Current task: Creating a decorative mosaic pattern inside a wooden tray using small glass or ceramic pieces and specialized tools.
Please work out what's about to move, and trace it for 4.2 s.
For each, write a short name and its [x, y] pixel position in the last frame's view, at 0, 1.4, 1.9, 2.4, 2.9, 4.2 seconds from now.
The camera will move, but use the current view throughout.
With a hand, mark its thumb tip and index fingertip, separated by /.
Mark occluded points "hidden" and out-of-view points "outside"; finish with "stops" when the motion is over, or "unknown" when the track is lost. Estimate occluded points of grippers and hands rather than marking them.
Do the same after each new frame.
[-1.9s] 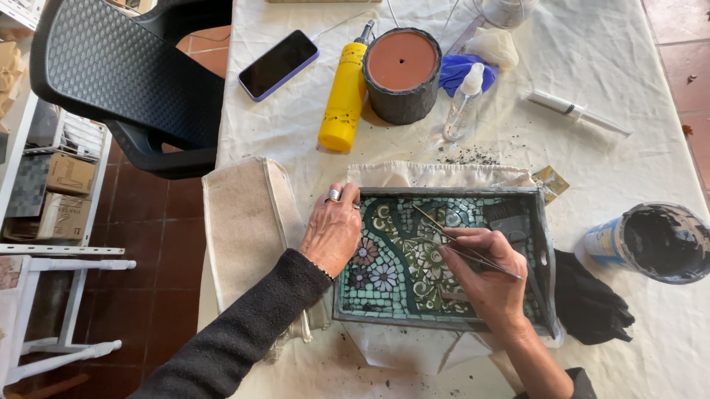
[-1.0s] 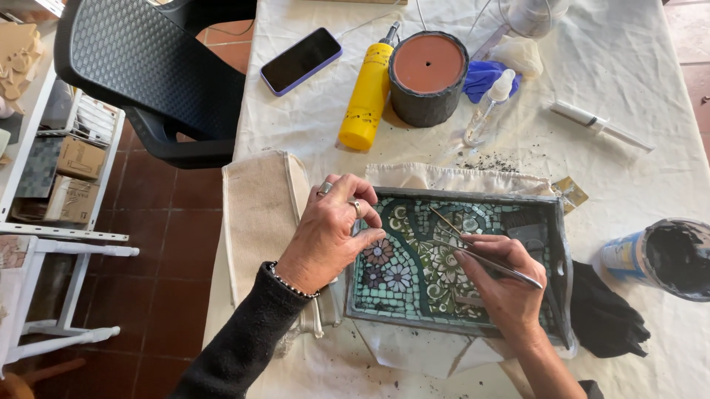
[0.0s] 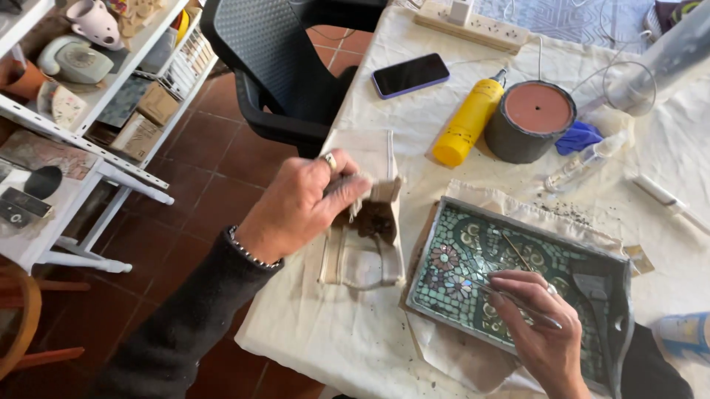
beige canvas EKOS tool bag: [364, 205] [356, 268] [374, 272] [366, 263] [351, 250] [363, 270]
flat metal tweezers: [519, 305] hidden hidden [387, 289] hidden [386, 290]
left hand: [366, 183]/[351, 188] [349, 262]/[329, 264] [354, 268]/[335, 269] [340, 262]/[317, 264] [339, 293]/[353, 270] [301, 282]/[328, 258]

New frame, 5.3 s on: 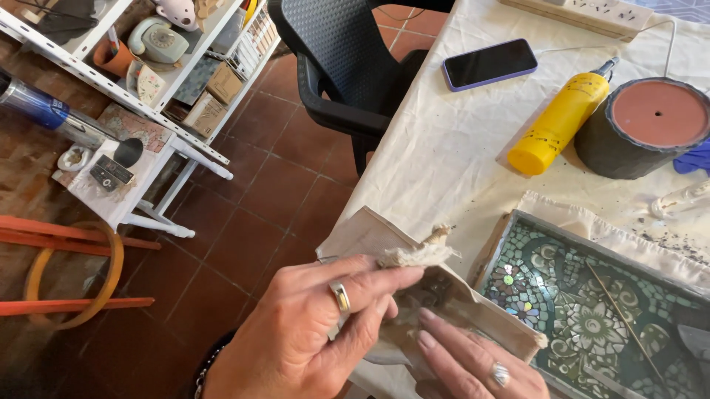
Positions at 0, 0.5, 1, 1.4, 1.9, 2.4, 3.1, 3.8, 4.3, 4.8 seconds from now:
beige canvas EKOS tool bag: [427, 290] [421, 148] [427, 302] [450, 296] [390, 274] [372, 322] [362, 315] [333, 312] [342, 321] [378, 279]
left hand: [384, 307]/[417, 276] [388, 263]/[383, 197] [431, 396]/[365, 331] [434, 269]/[432, 260] outside/[514, 381] [336, 304]/[344, 300] [306, 267]/[298, 252] [297, 318]/[283, 305] [311, 316]/[299, 302] [427, 345]/[422, 330]
right hand: [425, 376]/[427, 343] [472, 218]/[461, 158] [472, 306]/[467, 291] [502, 300]/[513, 256] [465, 318]/[450, 297] [426, 368]/[423, 344] [435, 391]/[419, 374] unknown

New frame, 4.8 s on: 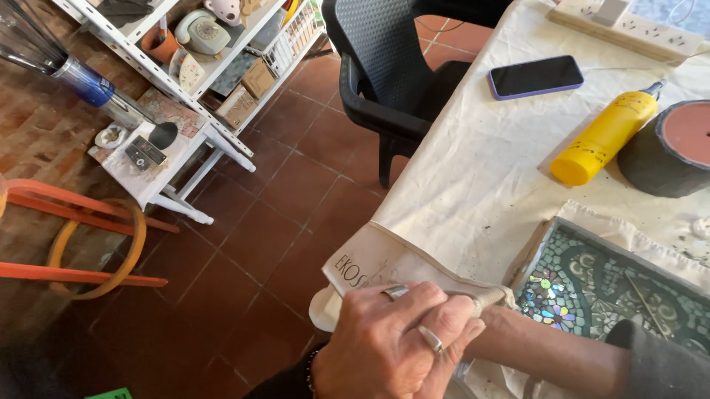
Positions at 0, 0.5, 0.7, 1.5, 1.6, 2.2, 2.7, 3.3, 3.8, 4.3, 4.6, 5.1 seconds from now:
beige canvas EKOS tool bag: [405, 275] [375, 253] [408, 198] [428, 199] [431, 199] [449, 194] [443, 208] [426, 215] stops
long thin metal tweezers: hidden hidden hidden hidden hidden hidden [571, 306] [631, 371] [638, 343] [610, 304] [608, 302] [602, 308]
left hand: [474, 325]/[472, 310] [535, 348]/[541, 357] [564, 327]/[582, 323] [461, 190]/[463, 178] [466, 181]/[468, 170] [479, 143]/[477, 136] [437, 253]/[435, 247] [597, 348]/[568, 340] [513, 257]/[523, 226] [521, 247]/[531, 235] [516, 247]/[527, 235] [514, 249]/[527, 236]
right hand: [370, 395]/[367, 384] [385, 314]/[383, 301] [367, 290]/[367, 275] [399, 207]/[395, 197] [404, 202]/[400, 191] [437, 183]/[442, 187] [589, 330]/[597, 317] outside [597, 340]/[600, 317] [576, 298]/[579, 283] stops

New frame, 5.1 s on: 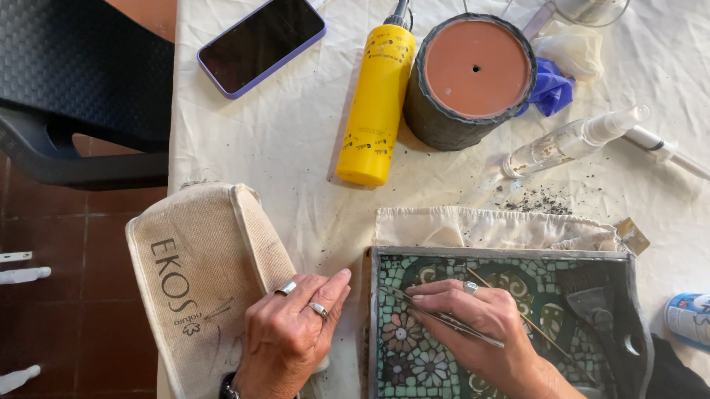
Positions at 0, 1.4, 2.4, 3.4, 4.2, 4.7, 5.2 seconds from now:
long thin metal tweezers: [449, 320] [457, 315] [446, 328] [447, 305] [442, 326] [448, 331] [455, 311]
right hand: [421, 322]/[417, 307] [426, 316]/[425, 309] [420, 326]/[418, 317] [419, 312]/[417, 300] [413, 321]/[416, 317] [416, 323]/[418, 320] [418, 306]/[425, 294]

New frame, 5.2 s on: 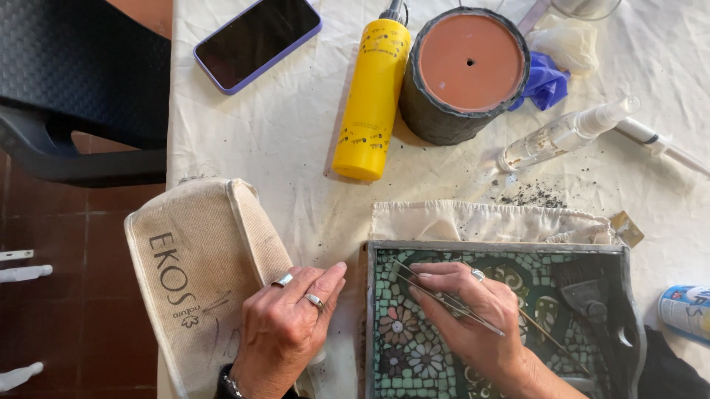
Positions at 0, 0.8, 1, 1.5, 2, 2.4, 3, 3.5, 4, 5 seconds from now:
long thin metal tweezers: [450, 303] [492, 371] [492, 371] [492, 371] [492, 371] [492, 371] [492, 371] [492, 371] [492, 371] hidden
thin wooden stick: [524, 314] [524, 314] [524, 314] [512, 306] [524, 335] [486, 297] [492, 285] [483, 281] [485, 282] [463, 321]
left hand: [333, 281]/[335, 266] [334, 274]/[339, 259] [329, 274]/[335, 262] [325, 271]/[329, 260] [322, 272]/[327, 263] [321, 271]/[329, 258] [324, 274]/[334, 258] stops
right hand: [413, 298]/[421, 285] outside/[523, 388] [571, 346]/[576, 317] [537, 335]/[536, 306] [500, 346]/[502, 330] [453, 290]/[462, 281] [420, 269]/[424, 276] [415, 270]/[415, 274] [416, 269]/[417, 274] [409, 279]/[418, 280]

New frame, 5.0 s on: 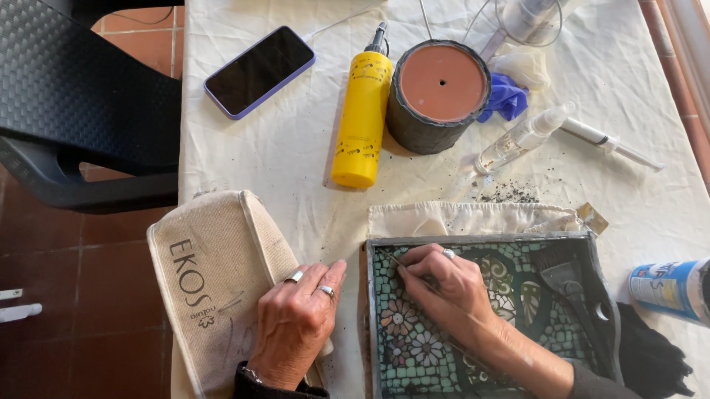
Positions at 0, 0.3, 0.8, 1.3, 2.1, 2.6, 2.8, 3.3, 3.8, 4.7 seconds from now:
thin wooden stick: [459, 313] [456, 329] [454, 329] [463, 327] [459, 327] [448, 331] [455, 327] [452, 330] stops
right hand: [406, 279]/[414, 278] [404, 285]/[412, 285] [402, 284]/[410, 283] [416, 285]/[424, 286] [415, 288]/[425, 288] [408, 288]/[419, 290] [412, 287]/[422, 287] [410, 286]/[420, 289] [410, 298]/[419, 299] [410, 293]/[422, 296]

